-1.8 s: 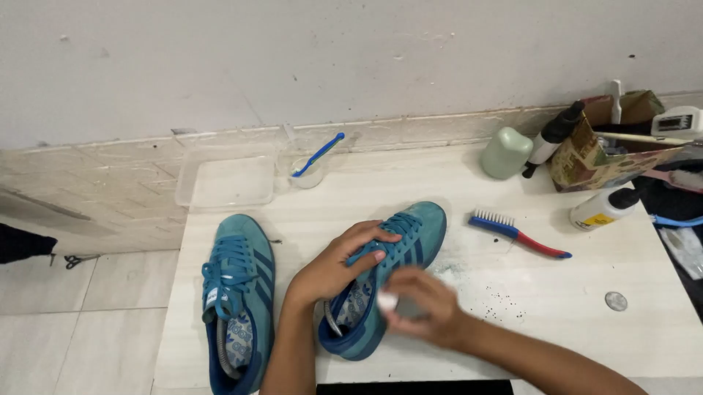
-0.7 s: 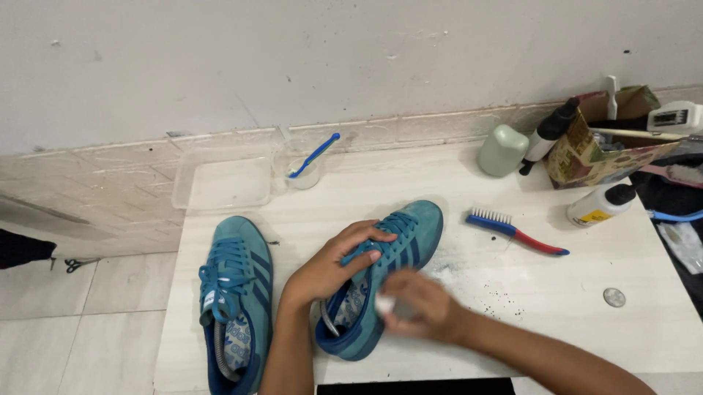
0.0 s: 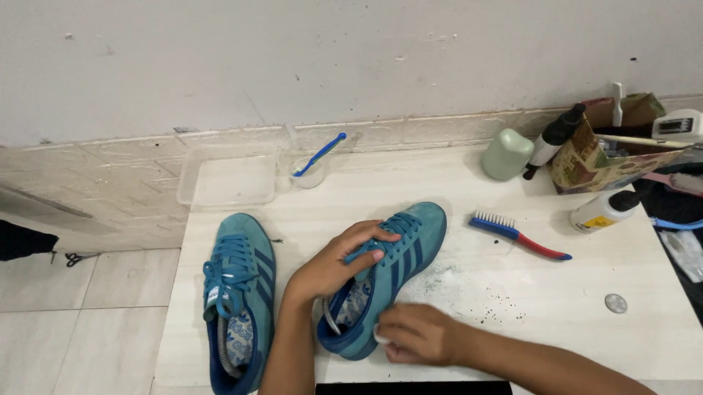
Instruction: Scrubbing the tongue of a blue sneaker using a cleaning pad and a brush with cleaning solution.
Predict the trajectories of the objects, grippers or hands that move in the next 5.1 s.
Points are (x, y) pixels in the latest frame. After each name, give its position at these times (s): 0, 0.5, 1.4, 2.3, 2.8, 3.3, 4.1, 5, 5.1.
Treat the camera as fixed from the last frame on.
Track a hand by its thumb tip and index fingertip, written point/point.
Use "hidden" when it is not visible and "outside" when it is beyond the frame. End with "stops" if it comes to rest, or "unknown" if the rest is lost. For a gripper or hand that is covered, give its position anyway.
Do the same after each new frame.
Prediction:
small white cleaning pad: (380, 335) (396, 297) (382, 328) (463, 253) stops
blue and red brush: (518, 237) (518, 237) (518, 237) (518, 237) (511, 233) (480, 225) (438, 283) (402, 331) (386, 355)
right hand: (380, 341)/(378, 333) (390, 302)/(391, 287) (377, 335)/(378, 322) (472, 254)/(468, 241) (513, 242)/(508, 235) (474, 226)/(470, 224) (428, 283)/(436, 281) (399, 339)/(404, 331) (379, 368)/(383, 355)

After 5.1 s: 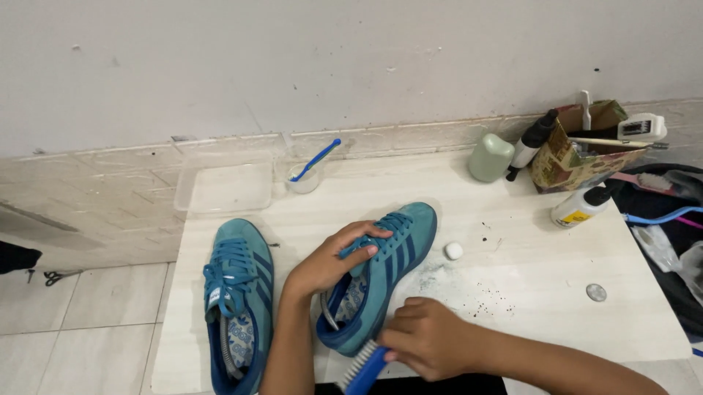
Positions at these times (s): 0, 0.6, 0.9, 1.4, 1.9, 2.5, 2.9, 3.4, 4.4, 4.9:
blue and red brush: (388, 347) (398, 334) (452, 265) (468, 243) (481, 214) (458, 222) (471, 206) (469, 209) (452, 260) (463, 269)
left hand: (376, 248)/(390, 235) (375, 249)/(390, 236) (381, 248)/(391, 236) (384, 246)/(395, 233) (383, 249)/(394, 237) (385, 248)/(396, 236) (386, 247)/(397, 236) (389, 251)/(402, 240) (392, 258)/(409, 247) (388, 255)/(406, 242)
right hand: (382, 359)/(385, 349) (389, 338)/(393, 331) (449, 260)/(451, 265) (465, 243)/(468, 243) (478, 211)/(480, 212) (448, 211)/(457, 227) (466, 190)/(471, 204) (459, 192)/(473, 211) (428, 253)/(460, 256) (446, 258)/(442, 259)

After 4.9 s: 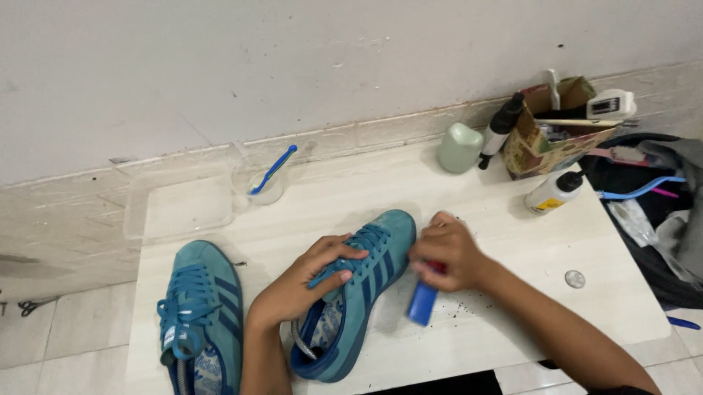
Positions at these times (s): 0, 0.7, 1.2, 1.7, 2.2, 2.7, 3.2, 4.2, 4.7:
blue and red brush: (432, 276) (435, 257) (437, 264) (432, 272) (431, 259) (431, 258) (424, 291) (428, 263) (424, 286)
right hand: (414, 265)/(411, 265) (424, 241)/(402, 218) (425, 251)/(402, 236) (424, 259)/(400, 235) (425, 245)/(404, 218) (423, 243)/(402, 214) (413, 278)/(385, 258) (418, 252)/(397, 223) (416, 276)/(387, 253)

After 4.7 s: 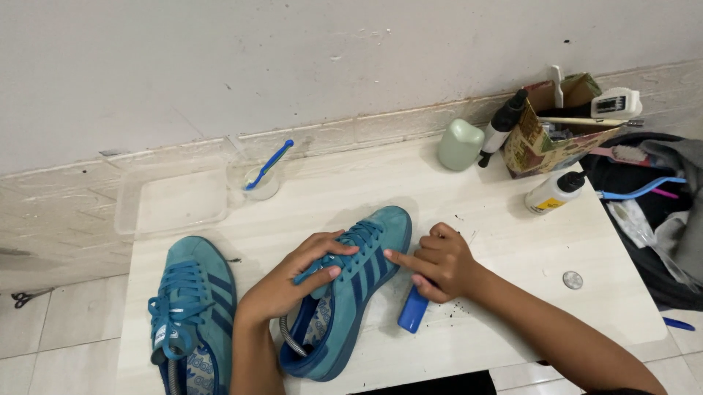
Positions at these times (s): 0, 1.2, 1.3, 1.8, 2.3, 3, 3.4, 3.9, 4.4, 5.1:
blue and red brush: (423, 286) (419, 292) (421, 282) (425, 265) (424, 293) (422, 276) (424, 262) (446, 217) (442, 222) (457, 194)
right hand: (414, 276)/(385, 252) (411, 283)/(382, 256) (415, 271)/(387, 244) (419, 250)/(401, 217) (418, 289)/(387, 262) (414, 268)/(393, 230) (417, 260)/(397, 222) (423, 222)/(436, 191) (428, 212)/(445, 215) (440, 198)/(451, 183)

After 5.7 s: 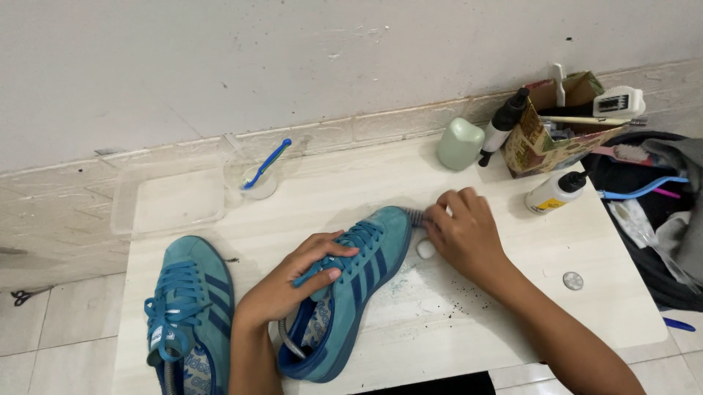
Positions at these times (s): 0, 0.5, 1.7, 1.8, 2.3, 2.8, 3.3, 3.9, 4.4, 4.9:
small white cleaning pad: (425, 249) (423, 248) (425, 246) (424, 248) (436, 233) (437, 231) (437, 230) (434, 237) (433, 234) (430, 226)
right hand: (432, 221)/(432, 215) (428, 256)/(423, 239) (420, 233)/(406, 244) (418, 249)/(407, 244) (424, 243)/(421, 245) (425, 239)/(423, 246) (427, 234)/(415, 239) (425, 252)/(414, 238) (421, 251)/(415, 236) (432, 217)/(415, 223)

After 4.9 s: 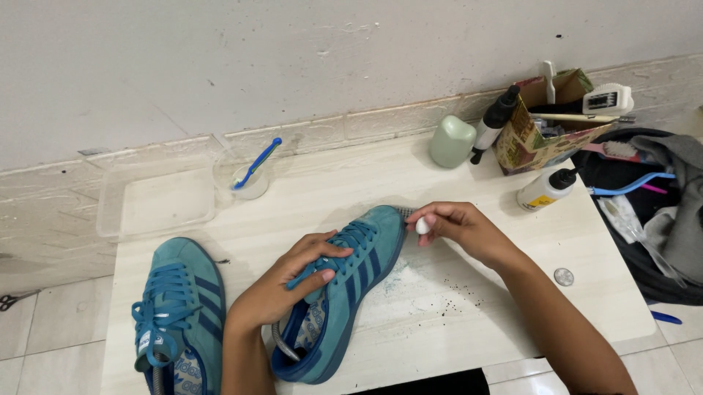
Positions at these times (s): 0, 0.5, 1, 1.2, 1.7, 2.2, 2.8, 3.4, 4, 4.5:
small white cleaning pad: (423, 226) (415, 231) (399, 227) (395, 235) (393, 243) (402, 222) (392, 247) (404, 227) (388, 261) (388, 262)
right hand: (425, 217)/(408, 223) (417, 246)/(408, 220) (398, 238)/(394, 220) (391, 248)/(389, 232) (391, 254)/(387, 239) (399, 233)/(398, 218) (389, 259)/(386, 242) (399, 239)/(401, 221) (386, 271)/(385, 257) (384, 272)/(384, 260)

